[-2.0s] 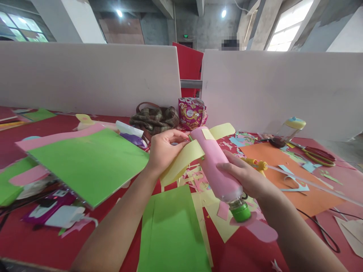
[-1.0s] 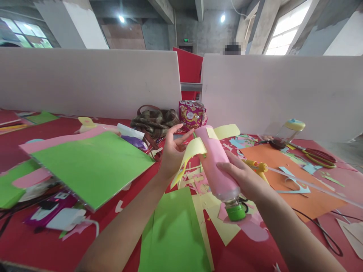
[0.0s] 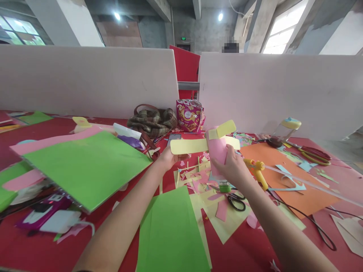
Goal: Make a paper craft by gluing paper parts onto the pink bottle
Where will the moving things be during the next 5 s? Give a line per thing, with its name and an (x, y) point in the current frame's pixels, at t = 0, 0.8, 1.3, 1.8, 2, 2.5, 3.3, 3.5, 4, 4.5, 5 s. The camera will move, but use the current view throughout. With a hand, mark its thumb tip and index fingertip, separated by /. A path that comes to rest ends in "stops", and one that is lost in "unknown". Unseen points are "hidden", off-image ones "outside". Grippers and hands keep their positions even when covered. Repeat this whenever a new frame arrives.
pink bottle with yellow paper wings: (218, 155) (208, 164) stops
thin green paper strip: hidden hidden hidden hidden hidden (194, 149) (201, 158) (202, 159) (205, 159) (203, 156) (205, 155)
yellow hot glue gun: (255, 166) (255, 166) (255, 166) (255, 166) (255, 166) (255, 166) (255, 166) (254, 166) (260, 163) (267, 164) (260, 165)
left hand: (181, 139)/(188, 144) (179, 154)/(182, 151) unknown
right hand: (214, 158)/(224, 147) (211, 165)/(212, 160) (213, 176)/(210, 178) (214, 177)/(212, 180) (211, 174)/(209, 173) (213, 176)/(210, 171) (255, 182)/(265, 184) (253, 181)/(259, 180) (256, 176)/(259, 178) (256, 176)/(258, 177) (252, 180)/(251, 178)

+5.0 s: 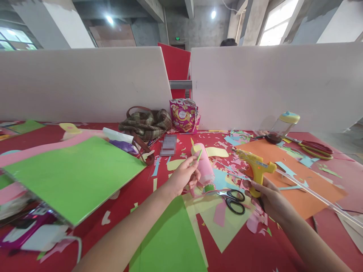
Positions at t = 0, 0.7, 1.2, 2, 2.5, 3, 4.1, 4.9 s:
thin green paper strip: (199, 156) (203, 160) (207, 161) (212, 165) stops
yellow hot glue gun: (257, 165) (256, 171) (253, 177) (249, 185) (250, 185) (250, 185) (249, 185) (251, 182)
left hand: (200, 163)/(203, 159) (200, 166)/(199, 172) (204, 167)/(203, 176) (209, 172)/(204, 181) stops
right hand: (250, 182)/(250, 178) (248, 187)/(243, 184) (243, 191)/(240, 192) (240, 193)/(238, 194) (240, 193)/(238, 194) (240, 194)/(239, 195) (240, 194)/(241, 197) (242, 191)/(244, 196)

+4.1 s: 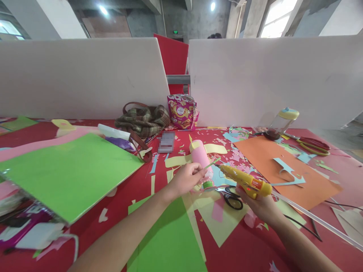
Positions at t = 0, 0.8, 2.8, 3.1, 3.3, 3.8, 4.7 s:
yellow hot glue gun: (247, 181) (249, 178) (250, 177) (251, 171) (252, 167) (245, 163) (245, 164)
right hand: (238, 190)/(239, 193) (240, 187)/(242, 192) (242, 186)/(245, 191) (244, 180)/(244, 183) (244, 177)/(251, 183) (242, 170)/(247, 175) (221, 181)/(215, 179)

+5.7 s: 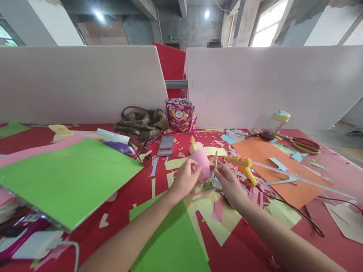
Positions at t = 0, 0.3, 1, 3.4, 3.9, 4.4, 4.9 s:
pink bottle with yellow paper wings: (201, 162) (201, 163) (197, 160) (186, 153) (182, 149) (183, 146) (180, 162)
thin green paper strip: (216, 160) (213, 161) (212, 162) (203, 177) (209, 201) (218, 209) (221, 219)
left hand: (200, 168)/(198, 168) (198, 169)/(195, 166) (199, 167)/(191, 164) (178, 146)/(187, 149) (175, 147)/(180, 147) (178, 150)/(178, 152) (178, 170)/(171, 163)
right hand: (215, 170)/(212, 172) (213, 171)/(213, 175) (211, 172)/(212, 178) (223, 170)/(215, 178) (242, 195)/(233, 205) (252, 209)/(208, 186) (252, 216)/(210, 194)

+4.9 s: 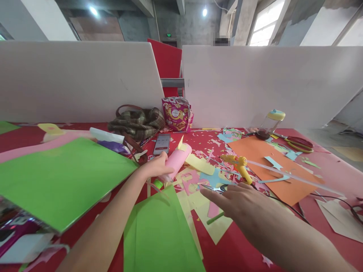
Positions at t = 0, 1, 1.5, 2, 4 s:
pink bottle with yellow paper wings: (175, 162) (174, 164) (174, 164) (179, 158) (185, 183)
thin green paper strip: (215, 218) (209, 230) hidden hidden (209, 169)
left hand: (173, 170)/(167, 163) (207, 219)/(209, 224) (198, 194)/(201, 206) (192, 174)/(185, 179) (182, 178)/(187, 163)
right hand: (245, 214)/(204, 193) (216, 224)/(204, 219) (216, 240)/(197, 231) (221, 239)/(206, 228) (228, 160)/(221, 164)

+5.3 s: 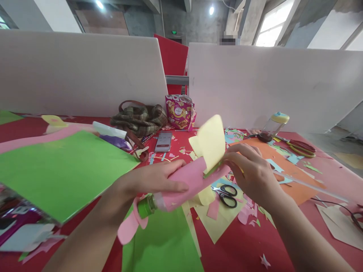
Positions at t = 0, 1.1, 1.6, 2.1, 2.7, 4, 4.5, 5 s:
pink bottle with yellow paper wings: (186, 182) (180, 145) (179, 138) (191, 146) (188, 145) (189, 145) (188, 147) (191, 157)
thin green paper strip: (213, 170) (199, 128) hidden hidden hidden hidden hidden hidden
left hand: (186, 186)/(191, 168) (185, 158)/(170, 148) (185, 146)/(172, 134) (196, 155)/(187, 142) (189, 155)/(188, 139) (189, 155)/(188, 139) (189, 157)/(190, 142) (192, 158)/(186, 156)
right hand: (233, 160)/(221, 163) (220, 162)/(219, 156) (216, 202)/(219, 195) (214, 214)/(217, 204) (202, 128)/(199, 124) (198, 130)/(200, 130) unknown

